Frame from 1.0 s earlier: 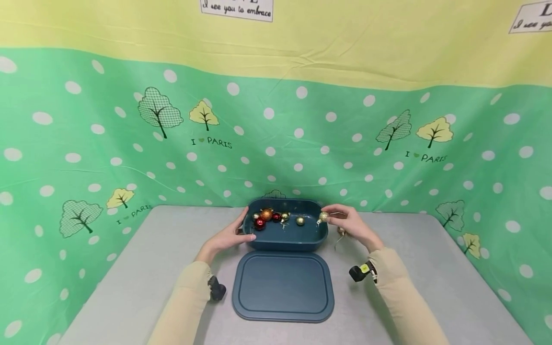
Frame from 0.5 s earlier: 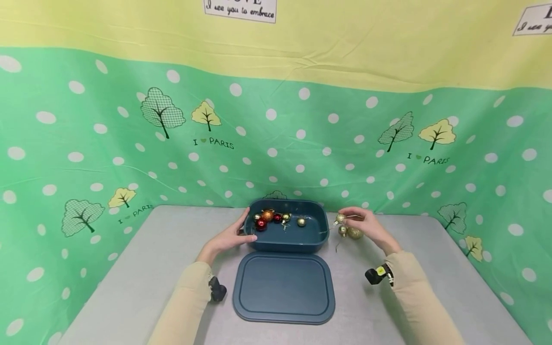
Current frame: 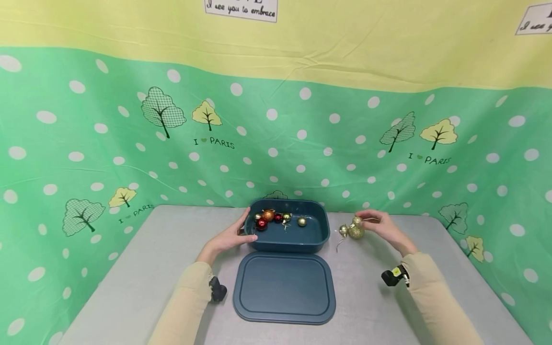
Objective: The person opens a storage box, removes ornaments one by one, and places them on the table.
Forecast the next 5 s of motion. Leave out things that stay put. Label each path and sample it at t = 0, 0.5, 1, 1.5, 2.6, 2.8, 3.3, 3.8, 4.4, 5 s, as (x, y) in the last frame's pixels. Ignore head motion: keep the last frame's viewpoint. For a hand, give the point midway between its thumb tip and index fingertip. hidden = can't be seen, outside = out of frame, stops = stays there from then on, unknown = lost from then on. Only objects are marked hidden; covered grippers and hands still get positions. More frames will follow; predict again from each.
small gold ball ornament: (357, 221) (368, 227) (370, 233) stops
right hand: (356, 221) (369, 227) (372, 231) (367, 234) (366, 219) (361, 217) (343, 215) (327, 217) (310, 216) (298, 217)

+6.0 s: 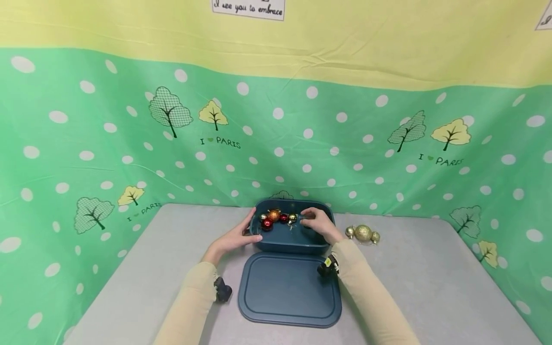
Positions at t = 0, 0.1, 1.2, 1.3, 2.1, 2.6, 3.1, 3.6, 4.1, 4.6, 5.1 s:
small matte gold ball ornament: hidden hidden (294, 228) (294, 228) (294, 223) (302, 222) (311, 222) (319, 221) (331, 222) (347, 218) (363, 222)
right hand: (298, 219) (297, 221) (290, 230) (289, 229) (290, 223) (298, 222) (307, 222) (316, 221) (329, 221) (346, 217) (361, 221)

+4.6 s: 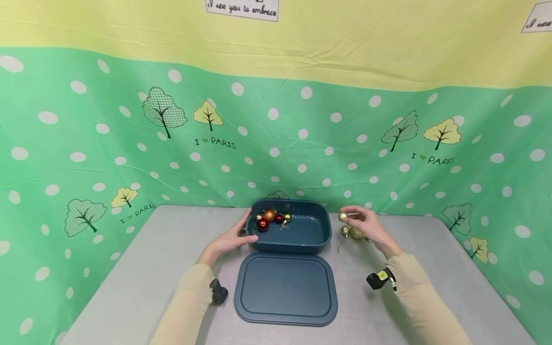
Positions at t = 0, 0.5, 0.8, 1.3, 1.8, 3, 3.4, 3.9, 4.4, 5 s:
small matte gold ball ornament: (342, 217) (358, 221) (368, 226) (377, 230) (381, 235) (380, 240) stops
right hand: (341, 216) (356, 220) (366, 224) (375, 230) (379, 236) (382, 234) (374, 230) (356, 231) (339, 228) (323, 227)

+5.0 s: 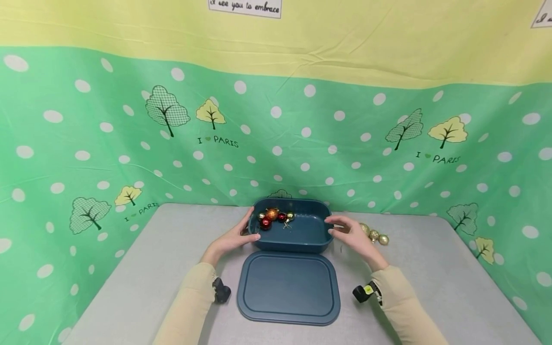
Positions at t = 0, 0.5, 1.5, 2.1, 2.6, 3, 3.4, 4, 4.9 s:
shiny red ball ornament: (266, 223) (266, 223) (266, 223) (266, 223) (265, 224) (264, 226) (264, 229) (264, 225) (286, 219)
right hand: (326, 227) (312, 222) (284, 219) (269, 219) (261, 220) (260, 225) (258, 230) (260, 225) (282, 218)

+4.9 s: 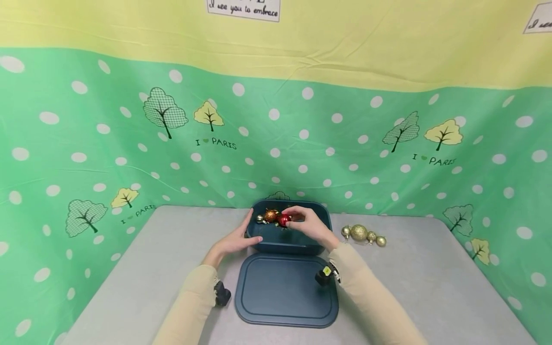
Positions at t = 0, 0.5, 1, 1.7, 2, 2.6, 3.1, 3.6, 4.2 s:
shiny red ball ornament: (284, 220) (299, 224) (313, 228) (335, 226) (343, 226) (352, 231) (353, 239) (353, 243) (353, 244)
right hand: (280, 219) (296, 223) (311, 227) (332, 224) (341, 224) (351, 231) (353, 239) (354, 244) (357, 245)

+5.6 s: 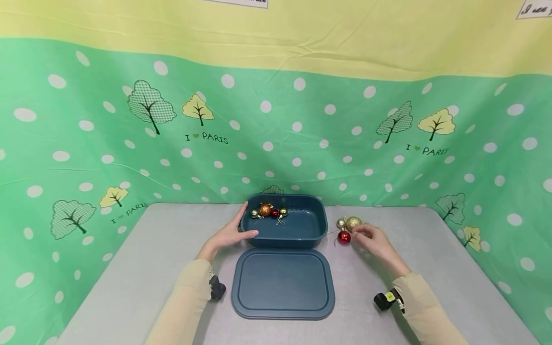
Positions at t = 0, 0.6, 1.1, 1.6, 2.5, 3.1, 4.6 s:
right hand: (352, 235) (341, 226) (324, 218) (309, 216) (295, 215) (289, 215) (277, 219)

